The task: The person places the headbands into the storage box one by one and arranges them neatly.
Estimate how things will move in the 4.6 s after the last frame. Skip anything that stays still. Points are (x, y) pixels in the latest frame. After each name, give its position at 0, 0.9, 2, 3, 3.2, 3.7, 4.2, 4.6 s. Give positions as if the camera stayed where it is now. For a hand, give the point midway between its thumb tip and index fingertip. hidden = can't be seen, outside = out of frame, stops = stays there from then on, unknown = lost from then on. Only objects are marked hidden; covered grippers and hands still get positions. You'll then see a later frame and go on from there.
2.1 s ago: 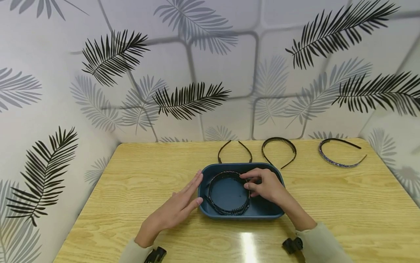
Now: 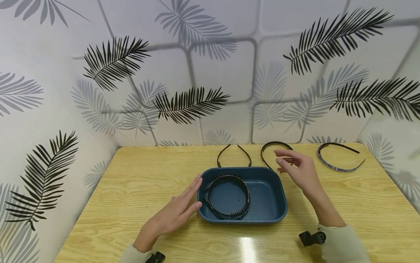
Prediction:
headband with blue beads: (337, 157) (337, 157) (337, 157) (337, 157) (334, 158) (331, 162) (330, 161) (326, 155)
right hand: (271, 154) (302, 149) (333, 153) (339, 161) (339, 161) (335, 161) (336, 161) (333, 154)

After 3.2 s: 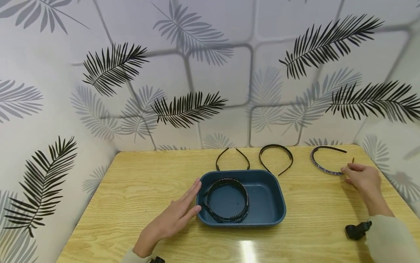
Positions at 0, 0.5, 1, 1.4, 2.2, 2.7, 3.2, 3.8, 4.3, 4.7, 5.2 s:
headband with blue beads: (331, 160) (328, 163) (327, 162) (323, 156) (306, 149) (297, 146) (286, 144) (267, 149) (256, 155) (247, 162) (238, 170)
right hand: (336, 163) (332, 163) (333, 163) (330, 156) (316, 148) (308, 144) (298, 142) (281, 146) (271, 150) (261, 155) (253, 161)

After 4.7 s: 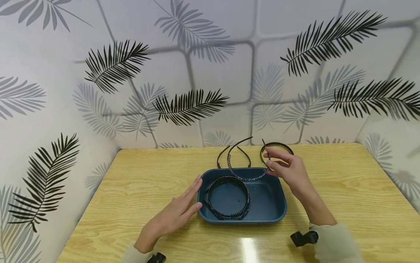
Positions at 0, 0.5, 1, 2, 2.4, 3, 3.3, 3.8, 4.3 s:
headband with blue beads: (248, 160) (239, 168) (234, 176) (228, 193) (227, 196) stops
right hand: (262, 153) (254, 159) (248, 166) (242, 179) (241, 181) stops

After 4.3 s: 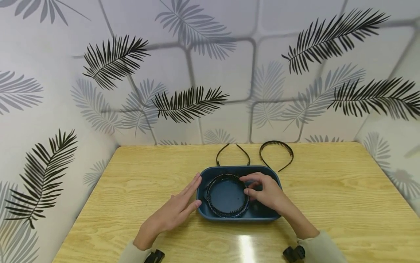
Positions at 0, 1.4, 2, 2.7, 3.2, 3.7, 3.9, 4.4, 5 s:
right hand: (241, 182) (264, 159) (280, 154) (287, 148) (284, 148) (282, 150) (282, 150) (281, 151) (287, 150)

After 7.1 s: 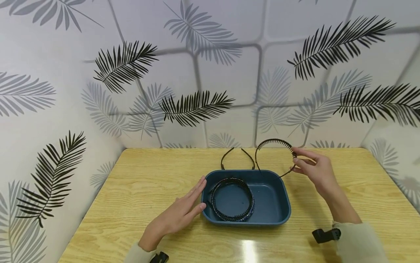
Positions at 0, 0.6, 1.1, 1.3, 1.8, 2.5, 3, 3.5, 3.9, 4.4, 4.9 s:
black toothed headband: (276, 156) (268, 167) (261, 169) (257, 172) (251, 177) (241, 185) (235, 192) (235, 194) stops
right hand: (287, 152) (280, 159) (274, 162) (270, 164) (264, 168) (255, 175) (249, 181) (248, 183) (247, 184) stops

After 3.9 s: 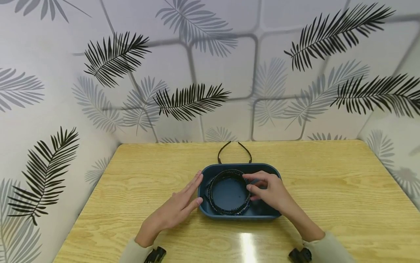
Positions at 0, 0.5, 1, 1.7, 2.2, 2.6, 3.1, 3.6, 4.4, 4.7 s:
right hand: (244, 178) (243, 180) (242, 181) (245, 175) (249, 159) (247, 143) (243, 134) (246, 144) (245, 153) (246, 153)

